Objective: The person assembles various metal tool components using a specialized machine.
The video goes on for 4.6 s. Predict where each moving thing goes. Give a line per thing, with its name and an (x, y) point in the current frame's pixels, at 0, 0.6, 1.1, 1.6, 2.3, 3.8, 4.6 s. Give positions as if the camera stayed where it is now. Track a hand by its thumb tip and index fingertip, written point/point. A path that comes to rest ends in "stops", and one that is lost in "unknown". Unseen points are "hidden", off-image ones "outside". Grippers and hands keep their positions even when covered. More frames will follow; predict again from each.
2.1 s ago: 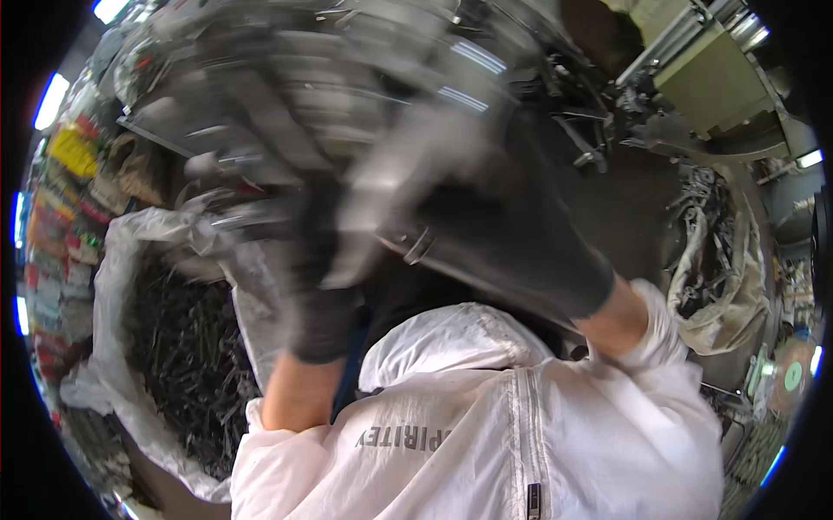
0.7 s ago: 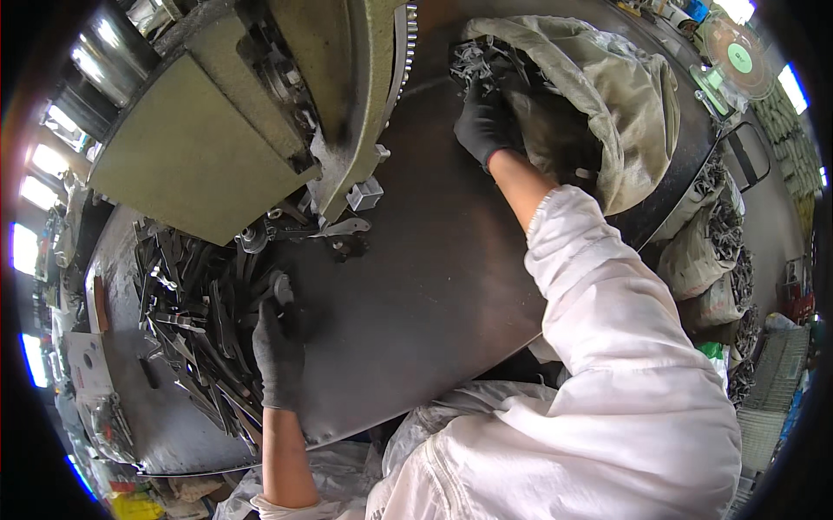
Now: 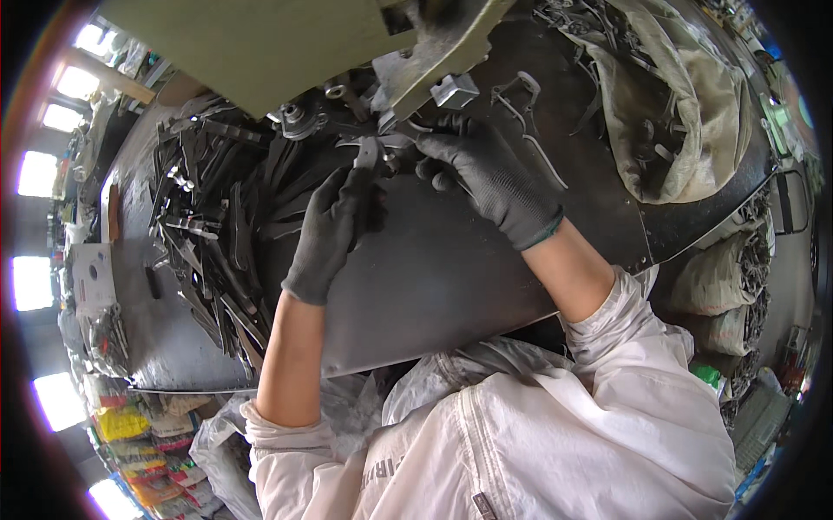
dark metal lever handle: (362, 182) (374, 190) (367, 209) (380, 204) hidden (382, 273) (382, 273)
metal plier body with jaw: (423, 135) (396, 158) (384, 166) (399, 163) (405, 182) (377, 260) (377, 260)
dark metal lever handle: hidden hidden (313, 224) (282, 243) (373, 196) (366, 175) (372, 190)
metal plier body with jaw: (528, 130) (528, 130) (528, 130) (528, 130) (528, 130) (413, 146) (402, 147)
left hand: (357, 170)/(378, 173) (349, 199)/(351, 187) (294, 246)/(294, 220) (302, 239)/(297, 224) (383, 226)/(381, 187) (358, 169)/(369, 165) (281, 224)/(283, 199)
right hand: (422, 133)/(412, 136) (406, 161)/(403, 152) (413, 167)/(401, 151) (409, 164)/(402, 148) (406, 180)/(394, 157) (410, 151)/(404, 148) (413, 165)/(404, 144)

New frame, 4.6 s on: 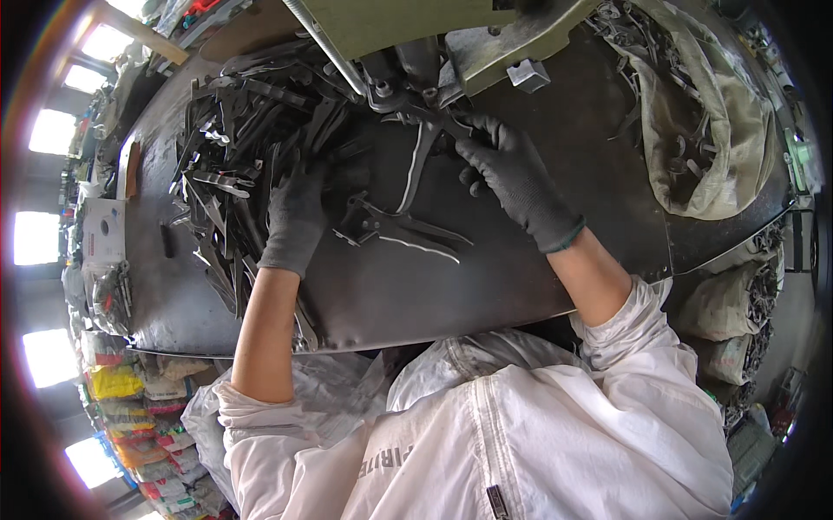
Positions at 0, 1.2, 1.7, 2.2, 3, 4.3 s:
dark metal lever handle: (416, 166) (418, 231) stops
metal plier body with jaw: (453, 127) (419, 221) (419, 221) (419, 221) (419, 221) hidden
dark metal lever handle: hidden (447, 178) (403, 156) (423, 148) (418, 166) (415, 251)
metal plier body with jaw: hidden (635, 99) (529, 106) (466, 128) (449, 134) (436, 235)
dark metal lever handle: hidden hidden hidden hidden (323, 118) (414, 148)
metal plier body with jaw: hidden hidden hidden (531, 118) (531, 118) (462, 127)
left hand: (316, 190)/(321, 165) (452, 180)/(443, 186) (400, 160)/(412, 165) (423, 150)/(437, 149) (341, 153)/(327, 130) (411, 146)/(418, 141)
right hand: (464, 146)/(455, 126) (626, 105)/(645, 99) (540, 98)/(539, 87) (451, 136)/(458, 121) (452, 144)/(450, 140) (452, 122)/(443, 118)

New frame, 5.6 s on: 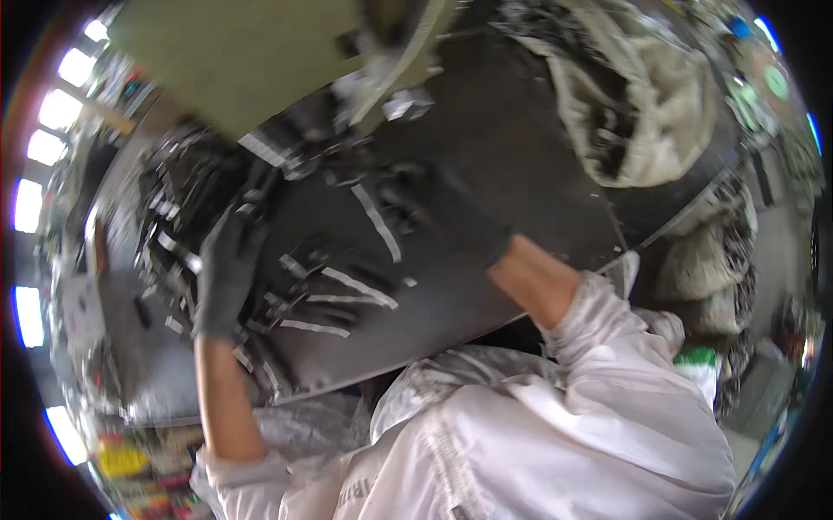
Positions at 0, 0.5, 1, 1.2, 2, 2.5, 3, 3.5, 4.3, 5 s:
dark metal lever handle: (254, 201) (367, 202) (351, 212) (368, 207) (334, 200) (334, 194) (337, 189) (353, 194) (365, 218) (340, 268)
metal plier body with jaw: hidden hidden hidden hidden (543, 149) (418, 154) (382, 157) (381, 166) (379, 176) (361, 216)
dark metal lever handle: hidden hidden hidden hidden hidden hidden hidden hidden (257, 154) (344, 210)
metal plier body with jaw: hidden hidden hidden hidden hidden (531, 121) (531, 121) (531, 121) (531, 121) (504, 117)
left hand: (260, 229)/(250, 206) (370, 214)/(369, 200) (359, 231)/(350, 222) (365, 225)/(358, 218) (348, 220)/(338, 220) (329, 196)/(343, 195) (327, 188)/(337, 181) (350, 203)/(362, 192) (284, 179)/(267, 159) (355, 208)/(360, 204)
right hand: (387, 188)/(379, 186) (552, 72)/(549, 68) (640, 145)/(659, 121) (643, 143)/(646, 136) (538, 171)/(556, 141) (402, 142)/(395, 133) (374, 161)/(370, 155) (367, 168)/(371, 167) (382, 184)/(387, 182) (498, 142)/(477, 110)

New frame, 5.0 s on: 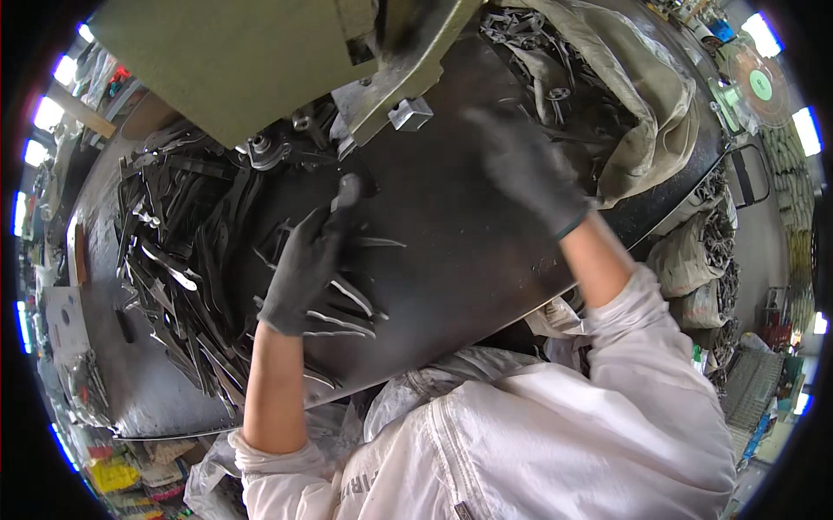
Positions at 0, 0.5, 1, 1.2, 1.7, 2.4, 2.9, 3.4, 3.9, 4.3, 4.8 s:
metal plier body with jaw: (356, 220) (344, 250) (344, 250) (344, 250) (344, 250) (344, 250) (344, 250) hidden hidden hidden hidden
dark metal lever handle: (340, 214) (317, 202) (310, 213) (317, 205) (328, 196) (345, 210) (363, 224) (322, 241) (337, 284) stops
metal plier body with jaw: (501, 123) (410, 132) (384, 142) (404, 146) (399, 158) (376, 175) (374, 184) (368, 202) (359, 268) stops
dark metal lever handle: hidden hidden hidden hidden hidden hidden hidden (171, 210) (385, 212) (320, 194) (337, 192)
metal plier body with jaw: hidden hidden hidden hidden hidden hidden hidden hidden (593, 178) (409, 151) (376, 165)
left hand: (353, 212)/(355, 208) (317, 196)/(329, 206) (309, 208)/(323, 220) (319, 206)/(330, 214) (324, 193)/(337, 198) (199, 223)/(199, 204) (176, 272)/(178, 252) (176, 223)/(175, 197) (372, 213)/(369, 201) (315, 201)/(317, 194) (333, 195)/(341, 175)
right hand: (492, 147)/(473, 115) (436, 142)/(425, 123) (392, 136)/(396, 130) (403, 155)/(407, 144) (396, 151)/(384, 140) (381, 174)/(377, 171) (375, 184)/(371, 186) (368, 207)/(360, 201) (591, 191)/(590, 177) (411, 145)/(400, 136) (366, 170)/(364, 156)

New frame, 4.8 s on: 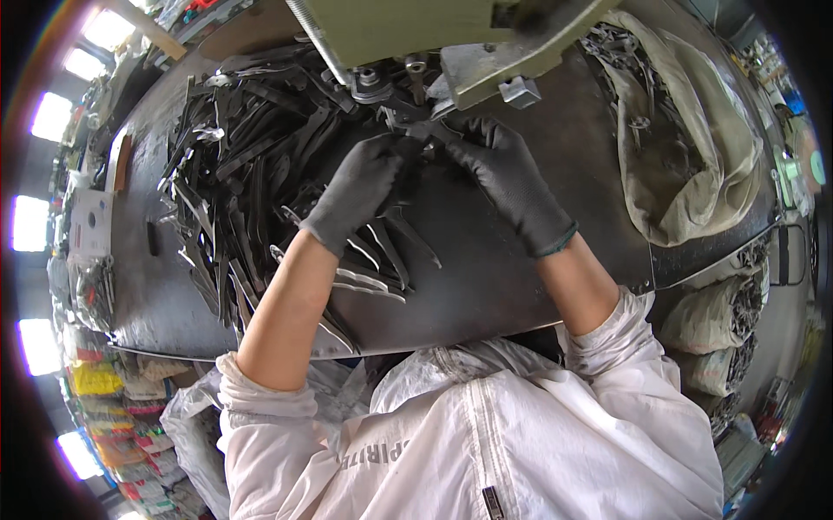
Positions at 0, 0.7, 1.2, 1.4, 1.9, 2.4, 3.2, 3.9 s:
dark metal lever handle: (406, 156) (420, 171) (445, 190) (410, 196) (440, 223) stops
metal plier body with jaw: (453, 139) (458, 144) (462, 160) (449, 164) (428, 193) hidden hidden hidden
dark metal lever handle: hidden hidden hidden hidden (214, 163) (403, 168) (409, 159) (407, 182)
metal plier body with jaw: hidden hidden hidden hidden (652, 156) (531, 118) (449, 148) (447, 147)
left hand: (404, 157)/(414, 140) (265, 196)/(256, 195) (270, 226)/(262, 200) (261, 226)/(239, 189) (173, 181)/(176, 160) (400, 167)/(400, 173) (417, 155)/(426, 163) (250, 248)/(225, 226)
right hand: (445, 140)/(444, 127) (457, 149)/(456, 142) (459, 162)/(453, 158) (444, 169)/(437, 158) (664, 136)/(663, 119) (521, 130)/(529, 81) (449, 155)/(441, 142) (457, 153)/(451, 140)

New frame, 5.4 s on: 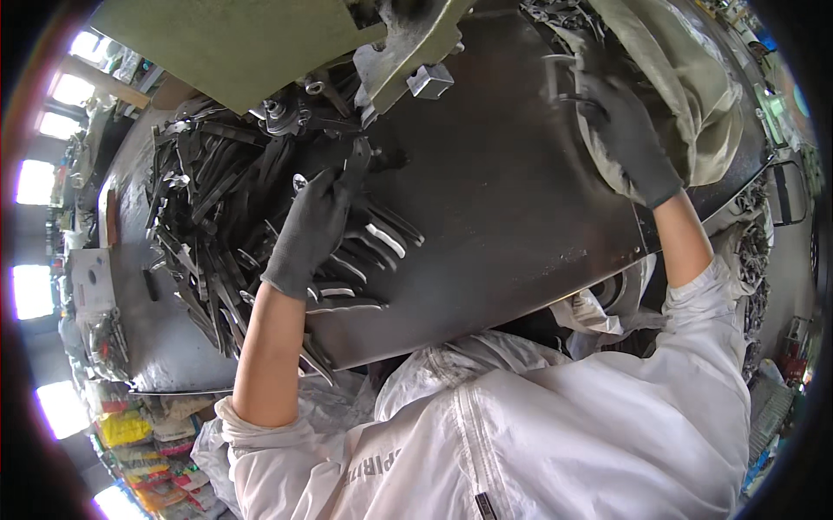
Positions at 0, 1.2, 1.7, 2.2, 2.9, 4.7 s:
dark metal lever handle: (351, 172) (386, 180) (383, 185) (394, 182) (408, 189) hidden
metal plier body with jaw: (573, 97) (415, 147) (423, 148) (427, 152) (428, 161) hidden
bunch of assembled metal pliers: hidden (317, 307) (313, 310) (309, 292) (298, 288) (179, 401)
left hand: (352, 195)/(342, 186) (185, 280)/(192, 277) (306, 343)/(305, 326) (292, 296)/(291, 285) (305, 301)/(288, 279) (253, 405)/(224, 392)
right hand: (597, 108)/(588, 74) (400, 141)/(393, 142) (406, 139)/(401, 136) (409, 134)/(403, 138) (412, 152)/(402, 156) (231, 453)/(210, 407)

